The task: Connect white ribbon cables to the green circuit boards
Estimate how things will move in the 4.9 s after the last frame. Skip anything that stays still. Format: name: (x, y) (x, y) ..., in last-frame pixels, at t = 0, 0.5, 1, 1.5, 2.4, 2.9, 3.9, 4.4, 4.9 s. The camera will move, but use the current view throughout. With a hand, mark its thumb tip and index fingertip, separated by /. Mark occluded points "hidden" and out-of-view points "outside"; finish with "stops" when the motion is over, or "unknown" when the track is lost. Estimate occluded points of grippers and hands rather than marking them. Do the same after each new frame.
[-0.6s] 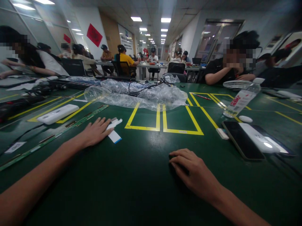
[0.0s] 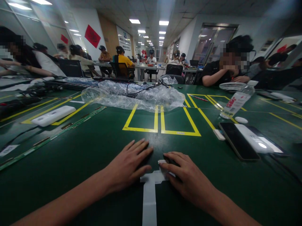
long green circuit board: (64, 131) (94, 139) (137, 151) (142, 155) (137, 156) (136, 156) (85, 138) (58, 135) (58, 133)
white ribbon cable: (150, 188) (151, 188) (151, 188) (146, 191) (143, 186) (144, 186) (113, 135) (93, 127) (128, 149)
right hand: (169, 172)/(159, 164) (171, 172)/(160, 163) (169, 172)/(161, 163) (168, 172)/(159, 162) (169, 164)/(164, 161) (168, 162)/(164, 160) (173, 163)/(166, 154) stops

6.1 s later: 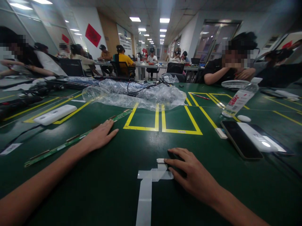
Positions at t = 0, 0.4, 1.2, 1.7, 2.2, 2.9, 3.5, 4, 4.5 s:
long green circuit board: hidden (133, 154) (137, 158) (137, 158) (137, 158) (119, 145) (60, 134) (56, 135) (61, 132)
white ribbon cable: (147, 183) (144, 190) (142, 192) (141, 193) (143, 193) (139, 162) (93, 125) (94, 125) (107, 140)
right hand: (173, 169)/(164, 160) (171, 172)/(162, 166) (169, 167)/(163, 165) (169, 167)/(164, 164) (168, 166)/(164, 165) (174, 162)/(166, 158) (175, 165)/(166, 162) stops

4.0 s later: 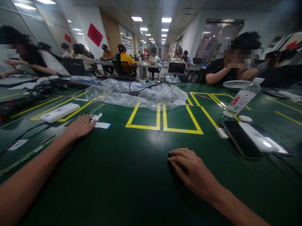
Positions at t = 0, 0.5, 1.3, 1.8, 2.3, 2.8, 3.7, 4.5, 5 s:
long green circuit board: (62, 132) (67, 129) (67, 129) (83, 127) (143, 147) (142, 146) (140, 152) stops
white ribbon cable: (96, 124) (109, 138) (147, 181) (146, 184) (146, 186) (146, 186) (145, 188) (143, 184) (142, 185)
right hand: (174, 164)/(167, 162) (175, 162)/(167, 161) (174, 169)/(162, 163) (173, 170)/(163, 162) (172, 167)/(163, 163) (171, 163)/(164, 157) (170, 165)/(164, 161) stops

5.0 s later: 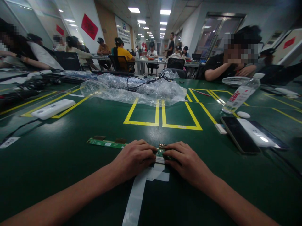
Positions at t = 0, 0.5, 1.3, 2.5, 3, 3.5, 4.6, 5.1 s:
left hand: (153, 159)/(156, 160) (153, 158)/(155, 159) (153, 159)/(155, 159) (151, 159)/(156, 156) (152, 160)/(156, 157) (152, 159)/(156, 158) (154, 164)/(160, 153) unknown
right hand: (167, 161)/(163, 155) (168, 160)/(162, 157) (167, 158)/(164, 155) (168, 173)/(156, 161) (167, 169)/(156, 158) (167, 159)/(162, 156) (171, 157)/(165, 152) (177, 157)/(170, 153)

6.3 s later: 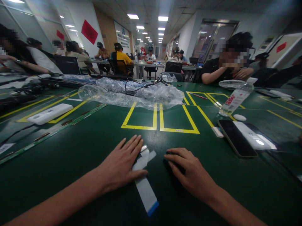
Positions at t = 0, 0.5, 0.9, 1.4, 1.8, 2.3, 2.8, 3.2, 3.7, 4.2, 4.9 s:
long green circuit board: (63, 127) (63, 127) (74, 126) (135, 151) (134, 155) (133, 156) (134, 155) (134, 156) (133, 155) (132, 157) (130, 154)
white ribbon cable: (140, 177) (140, 184) (139, 184) (139, 188) (139, 192) (140, 192) (138, 190) (138, 189) (138, 189) (136, 189) (144, 183)
left hand: (146, 171)/(146, 141) (119, 130)/(115, 120) (104, 122)/(100, 117) (149, 180)/(159, 159) (150, 175)/(160, 167) (150, 167)/(155, 162) (150, 166)/(153, 165) (149, 166)/(152, 166) (149, 167)/(153, 167) (150, 166)/(152, 168) (150, 171)/(154, 152)
right hand: (172, 164)/(163, 157) (169, 176)/(159, 167) (170, 177)/(158, 164) (171, 172)/(160, 166) (169, 172)/(158, 168) (169, 168)/(161, 160) (164, 166)/(159, 163) (164, 165)/(159, 164) (164, 166)/(158, 163) (163, 166)/(158, 165) (168, 159)/(160, 154)

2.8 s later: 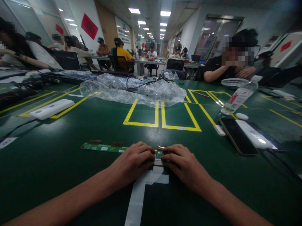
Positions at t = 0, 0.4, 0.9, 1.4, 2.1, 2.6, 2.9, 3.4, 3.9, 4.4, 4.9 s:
long green circuit board: (137, 151) (137, 151) (137, 151) (136, 152) (134, 149) (79, 133) (60, 127) (62, 124) (62, 124) (95, 127) (145, 153)
white ribbon cable: (141, 185) (140, 184) (140, 184) (139, 184) (146, 178) (107, 137) (94, 123) (123, 143) (148, 183) (146, 185) (145, 190)
left hand: (152, 162)/(156, 161) (151, 162)/(155, 162) (152, 163)/(155, 163) (152, 162)/(154, 164) (152, 166)/(156, 148) unknown
right hand: (167, 162)/(161, 159) (166, 161)/(161, 160) (166, 162)/(160, 159) (165, 162)/(160, 161) (170, 155)/(162, 150) (173, 157)/(166, 153) (174, 158)/(166, 154) (173, 158)/(166, 154) (173, 164)/(163, 159) (171, 169)/(163, 161) (171, 168)/(163, 164)

